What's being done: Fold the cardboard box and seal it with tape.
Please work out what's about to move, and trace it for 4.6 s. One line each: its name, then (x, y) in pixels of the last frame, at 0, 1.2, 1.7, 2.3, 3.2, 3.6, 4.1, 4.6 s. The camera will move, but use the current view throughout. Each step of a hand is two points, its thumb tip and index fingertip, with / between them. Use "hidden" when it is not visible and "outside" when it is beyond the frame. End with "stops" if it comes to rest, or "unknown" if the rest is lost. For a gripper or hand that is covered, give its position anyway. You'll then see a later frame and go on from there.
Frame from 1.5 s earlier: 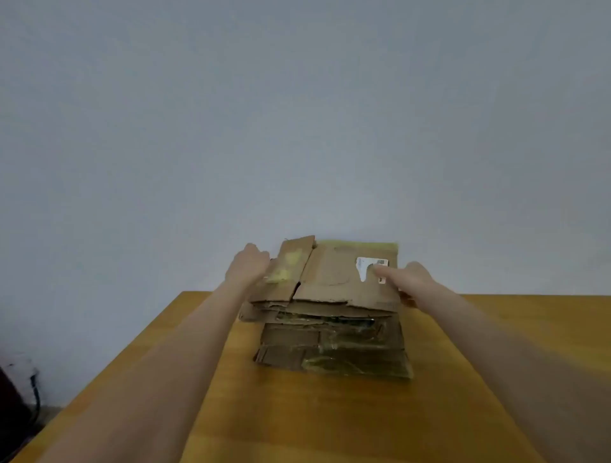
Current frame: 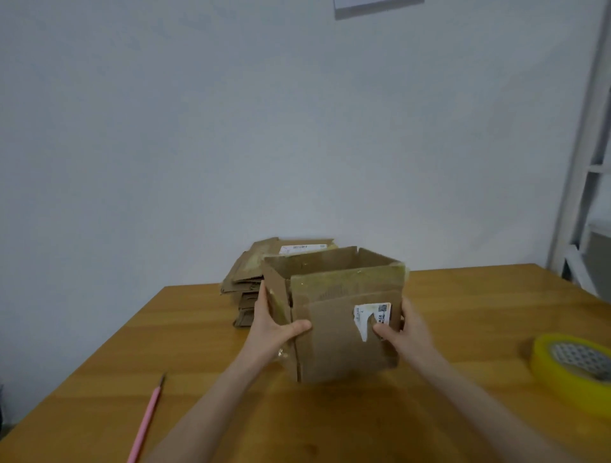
cardboard box with torn label: (336, 317) (321, 325) (321, 330) (320, 329) (322, 331) (326, 334) (330, 338) (330, 331)
left hand: (314, 325)/(266, 280) (280, 299)/(283, 287) (296, 296)/(301, 282) (311, 316)/(310, 287) (317, 316)/(313, 285) (320, 317)/(311, 282) (326, 328)/(314, 277) (437, 305)/(452, 276)
right hand: (372, 324)/(380, 299) (360, 300)/(352, 292) (353, 301)/(369, 263) (331, 296)/(347, 269) (333, 315)/(334, 284) (333, 318)/(337, 283) (332, 332)/(343, 273) (459, 318)/(460, 286)

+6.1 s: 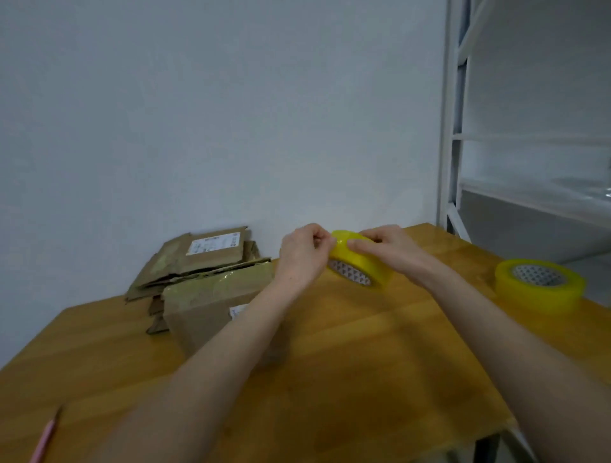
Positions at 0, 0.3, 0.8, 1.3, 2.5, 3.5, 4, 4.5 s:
cardboard box with torn label: (220, 310) (220, 310) (220, 310) (220, 310) (226, 317) (243, 307) (237, 309) (210, 315)
yellow tape roll: (358, 259) (298, 224) (253, 218) (241, 250) (243, 252) (310, 243) (329, 268) (291, 285)
left hand: (330, 237)/(330, 241) (259, 183)/(261, 194) (180, 214)/(182, 217) (165, 274)/(170, 277) (228, 299)/(213, 258) (261, 301)/(245, 252) (250, 303)/(241, 263) (213, 313)/(205, 274)
right hand: (347, 242)/(349, 251) (298, 213)/(303, 190) (228, 199)/(232, 184) (209, 238)/(220, 218) (226, 245)/(235, 223) (290, 224)/(295, 212) (321, 252)/(318, 236) (287, 272)/(287, 251)

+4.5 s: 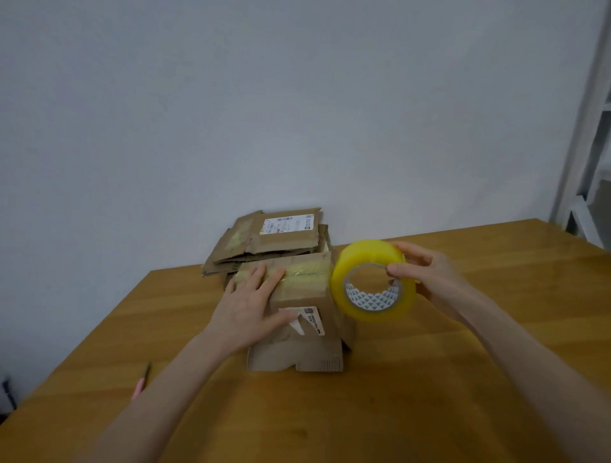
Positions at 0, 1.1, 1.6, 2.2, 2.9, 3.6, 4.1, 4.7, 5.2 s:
cardboard box with torn label: (294, 310) (271, 317) (274, 317) (268, 324) (261, 320) stops
yellow tape roll: (373, 281) (353, 302) (373, 309) (379, 320) (347, 325) (345, 326) (355, 325) (370, 321) (370, 323)
pink utility knife: (141, 383) (141, 383) (141, 383) (141, 383) (141, 383) (155, 359) (297, 269) (296, 280) (295, 298)
left hand: (298, 309)/(285, 260) (325, 325)/(318, 266) (324, 319)/(321, 267) (312, 327)/(314, 279) (260, 324)/(250, 292) (146, 377)/(148, 366) (296, 268)/(289, 273) (292, 282)/(296, 268) (303, 292)/(305, 282)
right hand: (382, 271)/(380, 245) (361, 294)/(365, 269) (374, 307)/(368, 273) (368, 315)/(366, 282) (328, 317)/(337, 285) (327, 319)/(335, 285) (347, 318)/(349, 285) (360, 318)/(358, 282) (361, 320)/(360, 283)

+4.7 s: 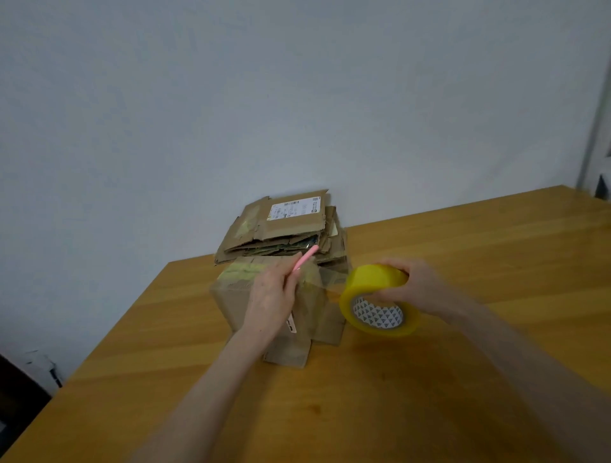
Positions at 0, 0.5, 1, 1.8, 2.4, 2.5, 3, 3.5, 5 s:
yellow tape roll: (379, 300) (379, 301) (378, 302) (378, 302) (370, 304) (376, 303) (384, 288) (407, 282) (474, 292)
pink utility knife: (302, 262) (299, 280) (306, 288) (303, 293) (304, 294) (299, 310) (306, 332) (318, 330) (318, 330)
left hand: (298, 265)/(302, 250) (309, 273)/(311, 264) (315, 278)/(308, 279) (302, 287)/(311, 274) (312, 286)/(311, 283) (309, 305)/(307, 301) (310, 323)/(312, 302) (367, 254)/(369, 260) (317, 228)/(318, 241)
right hand: (369, 297)/(366, 262) (369, 299)/(367, 262) (370, 301)/(366, 264) (370, 303)/(366, 266) (361, 307)/(357, 268) (369, 300)/(369, 263) (388, 291)/(394, 264) (416, 292)/(419, 257) (462, 313)/(468, 272)

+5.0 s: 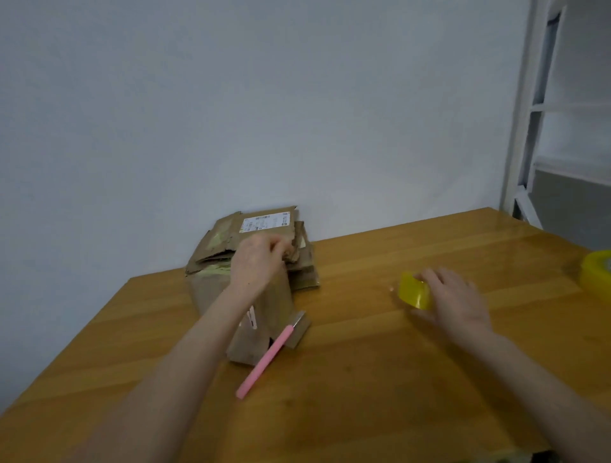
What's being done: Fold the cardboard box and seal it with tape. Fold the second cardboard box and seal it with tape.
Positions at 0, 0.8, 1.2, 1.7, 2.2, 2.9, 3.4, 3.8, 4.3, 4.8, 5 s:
cardboard box with torn label: (243, 307) (255, 325) (260, 324) (254, 285) (379, 211) (442, 225) (445, 216) stops
cardboard box with large white shipping label: (246, 232) (246, 232) (246, 232) (246, 232) (246, 232) (246, 232) (246, 232) (244, 235) (242, 215) (277, 274) (283, 308)
yellow tape roll: (420, 292) (437, 297) stops
pink utility knife: (268, 357) (336, 314) (380, 308) stops
left hand: (288, 236)/(289, 248) (242, 290)/(219, 277) (243, 288)/(218, 281) (209, 252)/(200, 250) (353, 194)/(339, 185) (406, 208)/(420, 218) (390, 228)/(381, 227) (297, 214)/(295, 209) (205, 235)/(187, 231) (239, 280)/(188, 242) (260, 338)/(230, 291)
right hand: (410, 308)/(414, 274) (334, 334)/(338, 327) (275, 283)/(299, 259) (282, 250)/(296, 247) (404, 200)/(431, 188) (431, 228)/(459, 209) (424, 222)/(449, 203) (318, 221)/(326, 213) (267, 214)/(270, 211) (293, 280)/(305, 247) (290, 326)/(308, 280)

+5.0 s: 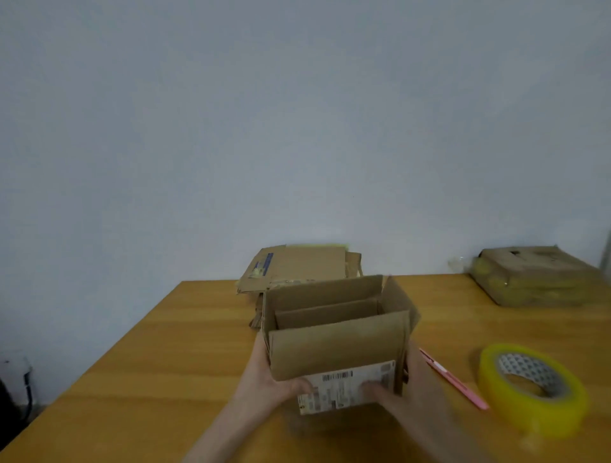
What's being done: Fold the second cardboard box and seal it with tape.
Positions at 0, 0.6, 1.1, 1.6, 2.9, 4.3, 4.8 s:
cardboard box with large white shipping label: (336, 353) (333, 356) (328, 358) (331, 366) (333, 369) (320, 357) (326, 360)
yellow tape roll: (531, 387) (531, 387) (531, 387) (531, 387) (531, 387) (531, 387) (485, 331)
left hand: (322, 398)/(290, 329) (318, 366)/(291, 302) (299, 331)/(265, 275) (292, 326)/(301, 307) (301, 314)/(306, 303) (362, 342)/(354, 304) (364, 349)/(352, 309)
right hand: (353, 386)/(379, 336) (376, 358)/(383, 306) (373, 337)/(368, 322) (354, 355)/(343, 313) (347, 346)/(344, 312) (471, 352)/(468, 332) (478, 322)/(471, 324)

